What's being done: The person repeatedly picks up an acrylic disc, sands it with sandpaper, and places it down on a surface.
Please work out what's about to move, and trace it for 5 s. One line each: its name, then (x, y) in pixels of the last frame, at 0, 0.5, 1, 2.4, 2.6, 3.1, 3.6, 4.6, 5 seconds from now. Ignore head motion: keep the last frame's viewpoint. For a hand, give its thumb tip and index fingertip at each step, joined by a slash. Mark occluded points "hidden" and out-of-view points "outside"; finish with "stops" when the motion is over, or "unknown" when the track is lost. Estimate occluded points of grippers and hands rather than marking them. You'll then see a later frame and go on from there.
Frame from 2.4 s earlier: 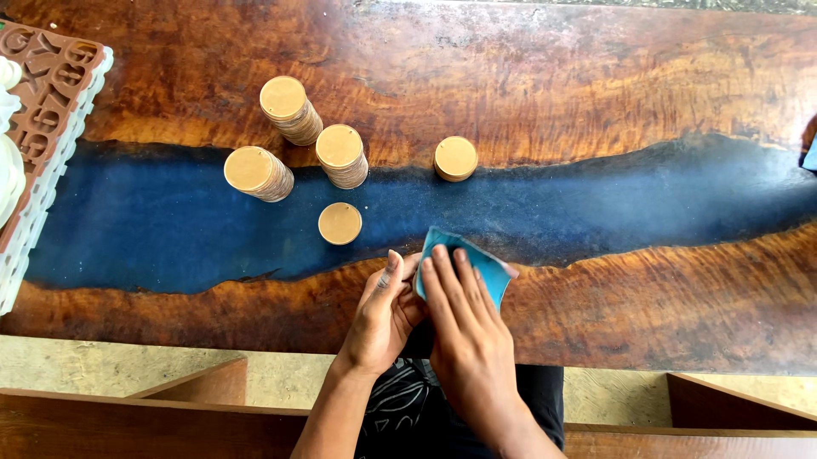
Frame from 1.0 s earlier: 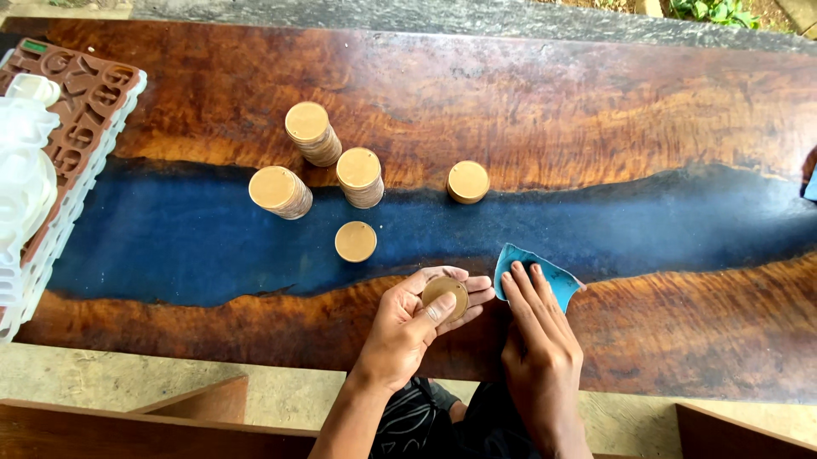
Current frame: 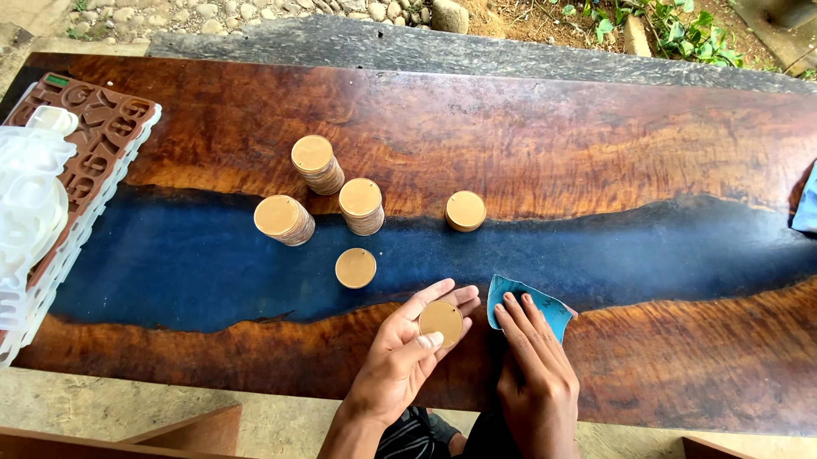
tan acrylic disc: (440, 323) (437, 322) (427, 321) (357, 261) (359, 261) (356, 265) (356, 272) stops
left hand: (442, 336)/(454, 282) (458, 347)/(447, 276) (439, 321)/(446, 293) (379, 268)/(366, 227) (380, 267)/(368, 231) (377, 274)/(376, 257) (371, 234)/(397, 168) (414, 218)/(441, 202) (458, 222)/(468, 218)

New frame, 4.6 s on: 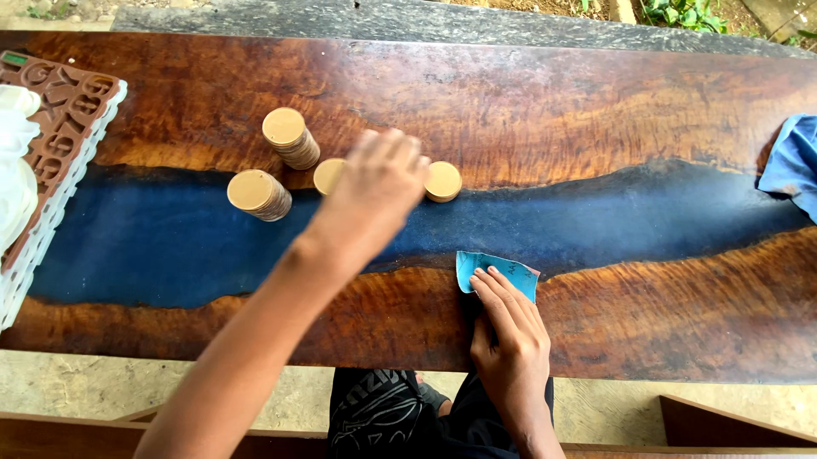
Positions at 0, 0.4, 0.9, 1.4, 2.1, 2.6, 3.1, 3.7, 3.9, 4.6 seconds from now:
blue sandpaper sheet: (497, 274) (496, 274) (498, 274) (516, 268) (488, 287) (498, 290) (498, 274) (477, 280) (485, 276) (489, 277)
tan acrylic disc: (442, 179) (444, 179) (447, 175) (458, 271) (451, 299) (449, 295) stops
left hand: (391, 189)/(417, 173) (436, 193)/(445, 188) (453, 193)/(451, 149) (464, 285)/(461, 246) (454, 312)/(450, 290) (449, 300)/(457, 295) (449, 303)/(453, 294) stops
right hand: (495, 310)/(471, 282) (495, 311)/(470, 281) (497, 309)/(474, 281) (515, 304)/(493, 281) (483, 311)/(478, 292) (489, 318)/(485, 288) (488, 307)/(481, 264) (459, 320)/(446, 283) (475, 309)/(458, 269) (480, 315)/(460, 267)

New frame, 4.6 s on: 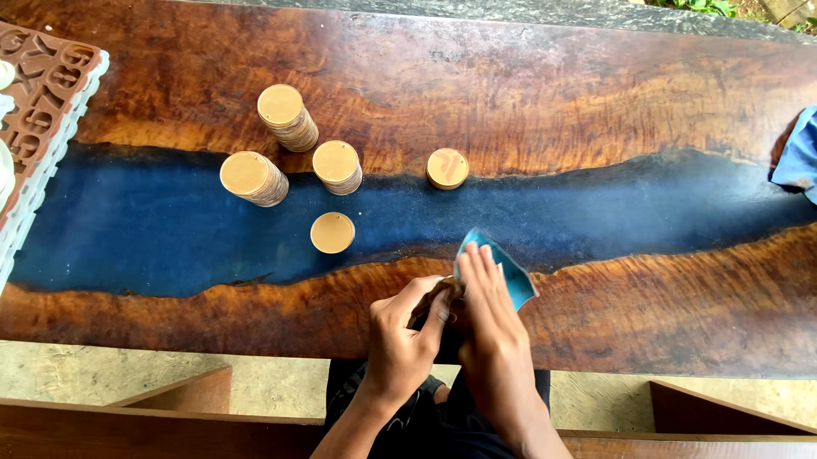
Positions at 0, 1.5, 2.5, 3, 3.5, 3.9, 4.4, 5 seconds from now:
blue sandpaper sheet: (494, 269) (492, 276) (475, 279) (488, 262) (488, 264) (492, 265) (483, 279) (487, 272)
left hand: (450, 293)/(452, 281) (446, 292)/(451, 280) (444, 302)/(444, 307) (451, 301)/(436, 316) (453, 298)/(431, 321) (455, 299)/(444, 309) (450, 292)/(445, 298) (452, 296)/(441, 307)
right hand: (483, 308)/(465, 259) (482, 318)/(459, 274) (466, 325)/(432, 286) (487, 314)/(459, 259) (487, 320)/(457, 260) (493, 333)/(458, 265) (481, 323)/(439, 286) (467, 309)/(456, 268)

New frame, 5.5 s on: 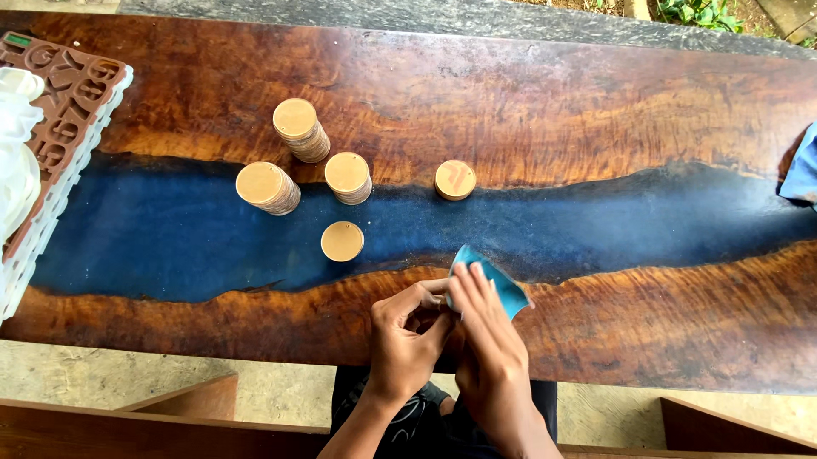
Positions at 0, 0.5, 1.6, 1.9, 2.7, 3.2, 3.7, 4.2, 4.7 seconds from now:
blue sandpaper sheet: (490, 282) (498, 268) (495, 272) (489, 287) (488, 281) (481, 293) (500, 284) (510, 287) (521, 288)
left hand: (459, 305)/(462, 291) (461, 305)/(449, 319) (461, 303)/(447, 300) (448, 299)/(458, 286) (453, 301)/(455, 291) stops
right hand: (473, 325)/(451, 284) (483, 305)/(470, 260) (475, 312)/(476, 260) (470, 323)/(462, 281) (474, 319)/(456, 279) (480, 344)/(442, 297) (492, 324)/(477, 274) (496, 338)/(450, 291) (513, 355)/(470, 279)

